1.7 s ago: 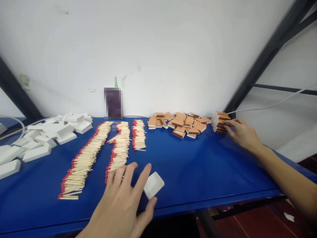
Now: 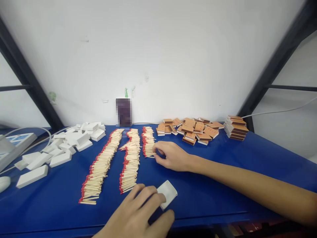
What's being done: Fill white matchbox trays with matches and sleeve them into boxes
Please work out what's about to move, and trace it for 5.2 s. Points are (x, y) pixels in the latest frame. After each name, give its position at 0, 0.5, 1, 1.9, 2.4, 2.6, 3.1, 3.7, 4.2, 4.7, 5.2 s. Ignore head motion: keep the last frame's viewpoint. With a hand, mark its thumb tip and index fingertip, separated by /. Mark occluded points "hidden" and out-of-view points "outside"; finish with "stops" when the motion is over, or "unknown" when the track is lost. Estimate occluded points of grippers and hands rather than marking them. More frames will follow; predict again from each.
left hand: (162, 213)/(171, 214) (156, 203)/(157, 189) (156, 212)/(167, 199) (159, 215)/(168, 205) (158, 218)/(167, 203) (156, 216)/(167, 201) (158, 219)/(168, 201) (154, 216)/(168, 199) stops
right hand: (158, 156)/(156, 156) (152, 158)/(150, 156) (153, 159)/(150, 157) (152, 161)/(152, 162) (152, 163)/(153, 164) (152, 163)/(153, 164) (153, 162)/(150, 164) (155, 161)/(154, 164) (155, 161)/(156, 164) (154, 162)/(156, 164) (156, 157)/(158, 160)

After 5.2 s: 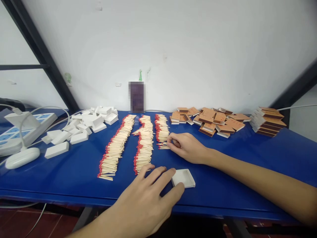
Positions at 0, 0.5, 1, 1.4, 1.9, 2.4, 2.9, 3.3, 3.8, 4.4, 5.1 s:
right hand: (169, 144)/(171, 147) (168, 145)/(171, 148) (168, 146)/(169, 149) (167, 148)/(170, 150) (166, 148)/(164, 148) (167, 148)/(169, 151) (167, 151)/(164, 153) (167, 154)/(162, 154) (167, 153)/(165, 153) (167, 152)/(164, 154) (166, 151)/(162, 152)

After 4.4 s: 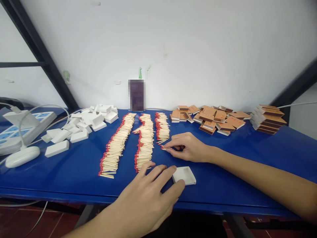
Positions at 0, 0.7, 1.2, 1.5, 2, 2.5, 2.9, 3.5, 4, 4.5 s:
right hand: (167, 150)/(164, 152) (167, 149)/(163, 150) (168, 151)/(163, 151) (168, 151)/(163, 151) (167, 151)/(162, 152) (167, 149)/(165, 148) (167, 151)/(165, 151) (167, 153)/(166, 153) (168, 146)/(162, 143) (169, 144)/(163, 144)

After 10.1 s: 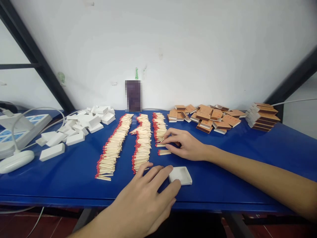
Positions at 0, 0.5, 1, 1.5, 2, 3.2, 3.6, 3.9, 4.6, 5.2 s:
right hand: (166, 146)/(161, 147) (167, 145)/(161, 148) (167, 146)/(160, 147) (167, 146)/(160, 148) (168, 146)/(161, 148) (166, 151)/(161, 152) (167, 150)/(161, 152) (167, 149)/(163, 154) (167, 146)/(161, 144) (164, 154)/(159, 150)

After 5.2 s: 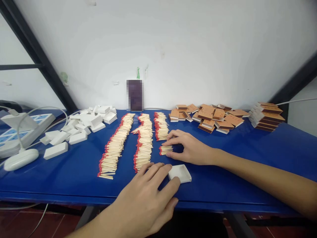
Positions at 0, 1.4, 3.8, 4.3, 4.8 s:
white matchbox tray: (180, 174) (173, 167) stops
right hand: (166, 154)/(161, 149) (165, 148)/(163, 151) (167, 148)/(168, 152) stops

